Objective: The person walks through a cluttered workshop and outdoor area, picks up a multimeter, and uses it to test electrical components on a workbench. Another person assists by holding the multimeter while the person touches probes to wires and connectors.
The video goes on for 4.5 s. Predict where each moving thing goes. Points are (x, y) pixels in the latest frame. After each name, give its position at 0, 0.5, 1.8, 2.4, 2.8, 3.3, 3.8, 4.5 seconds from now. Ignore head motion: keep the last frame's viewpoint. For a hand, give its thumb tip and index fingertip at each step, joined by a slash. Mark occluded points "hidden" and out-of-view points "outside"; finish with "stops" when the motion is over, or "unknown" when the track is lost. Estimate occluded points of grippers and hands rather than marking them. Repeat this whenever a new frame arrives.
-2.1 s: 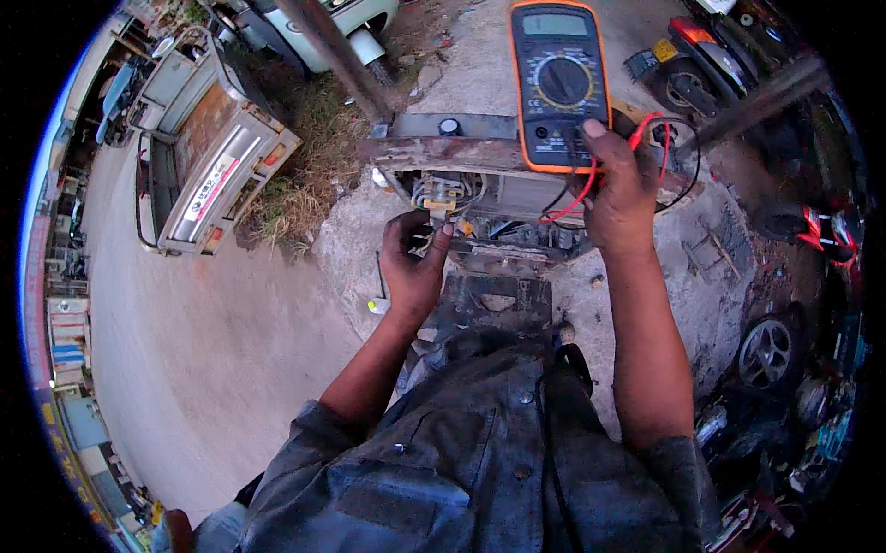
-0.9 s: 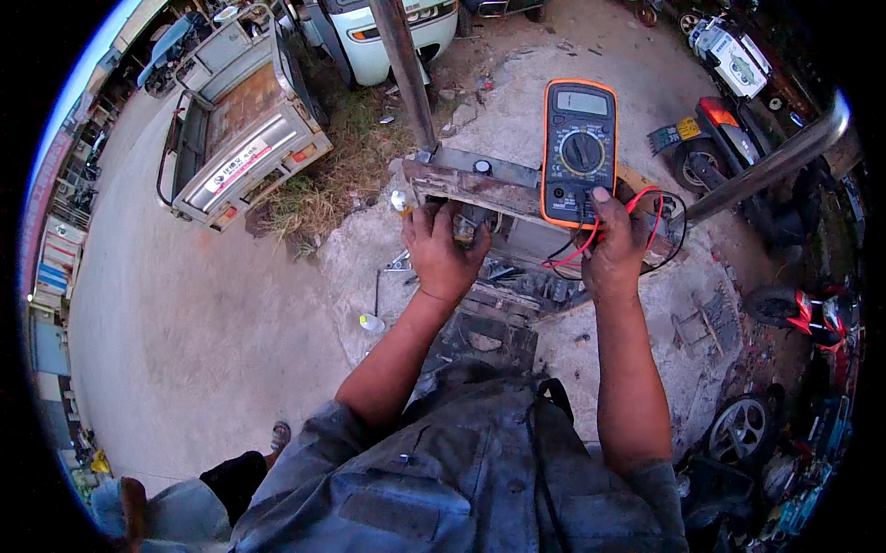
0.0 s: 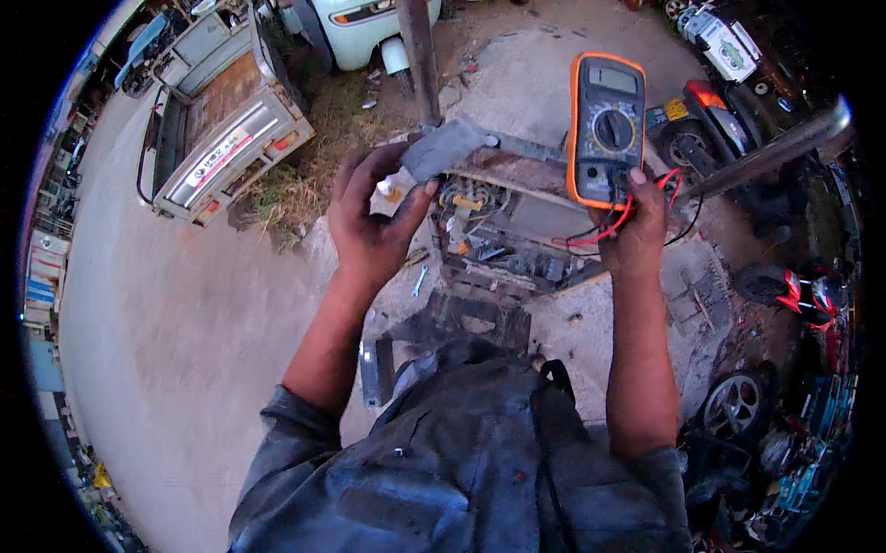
orange and black digital multimeter: (606, 130) (663, 278) (673, 230) (713, 251) (650, 224) (602, 203) (598, 227) (594, 212)
flat gray rectangular cover: (443, 148) (563, 138) (568, 172) stops
red and black test probes: hidden hidden hidden (682, 364) (633, 378) (597, 335) (577, 369) (580, 329)
left hand: (427, 190)/(404, 155) (542, 141)/(536, 115) (655, 275)/(637, 256) (695, 293)/(691, 270) (627, 261)/(624, 242) (576, 244)/(576, 228) (566, 263)/(569, 250) (560, 250)/(562, 238)
right hand: (639, 174)/(623, 163) (687, 328)/(667, 277) (706, 261)/(688, 253) (708, 343)/(686, 328) (679, 341)/(629, 342) (610, 329)/(589, 319) (604, 347)/(565, 350) (608, 321)/(575, 302)

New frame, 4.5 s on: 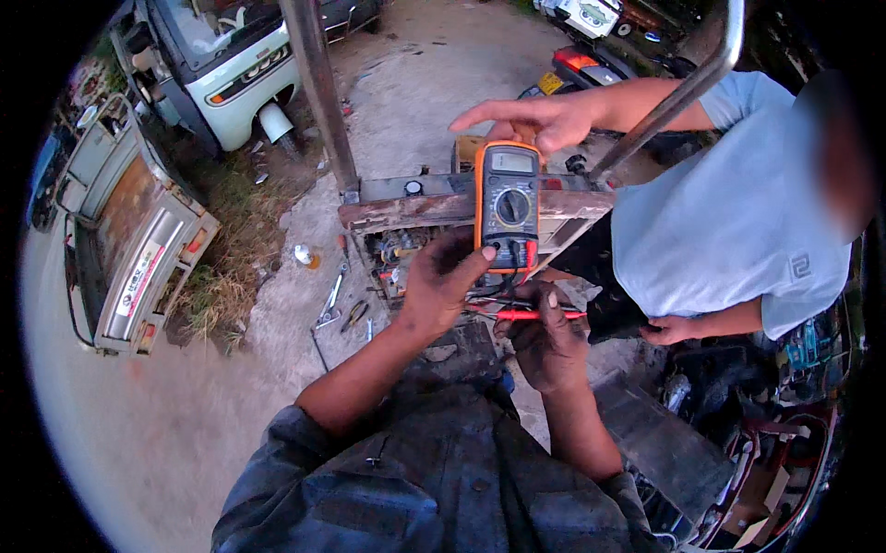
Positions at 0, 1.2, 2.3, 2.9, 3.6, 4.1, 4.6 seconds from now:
orange and black digital multimeter: (508, 206) (515, 188) stops
red and black test probes: (537, 310) (484, 298) (488, 282) (485, 274) (475, 267) (466, 265) (461, 266)
left hand: (492, 250)/(489, 240) (409, 302)/(410, 286) (420, 282)/(389, 265) (415, 274)/(393, 262) (411, 275)/(393, 267) (411, 280)/(395, 267) (408, 284)/(390, 260)
right hand: (558, 292)/(522, 290) (471, 294)/(467, 281) (487, 270)/(485, 264) (483, 265)/(483, 262) (467, 257)/(472, 256) (451, 254)/(452, 258) (445, 257)/(447, 256)

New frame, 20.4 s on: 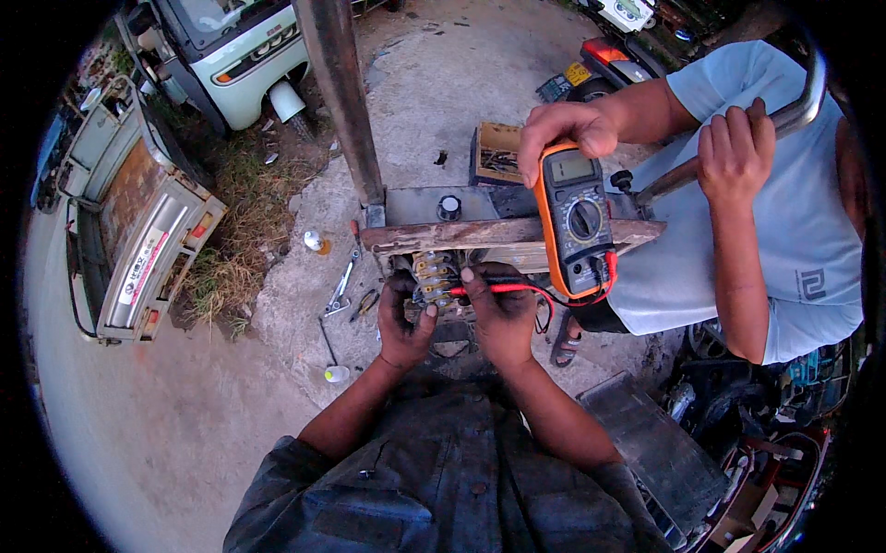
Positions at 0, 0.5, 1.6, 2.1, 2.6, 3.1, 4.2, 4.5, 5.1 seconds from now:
red and black test probes: (487, 286) (487, 284) (490, 284) (489, 286) (489, 291) (489, 290) (498, 285) (510, 313) (493, 298)
yellow terminal block with wires: (433, 278) (434, 277) (433, 278) (434, 277) (434, 276) (434, 275) (439, 268) (446, 264) (446, 264)
right hand: (469, 277)/(472, 276) (464, 278)/(470, 275) (465, 276)/(472, 271) (464, 277)/(471, 271) (467, 279)/(473, 277) (466, 281)/(472, 280) (479, 277)/(482, 276) (508, 296)/(496, 295) (459, 298)/(464, 290)

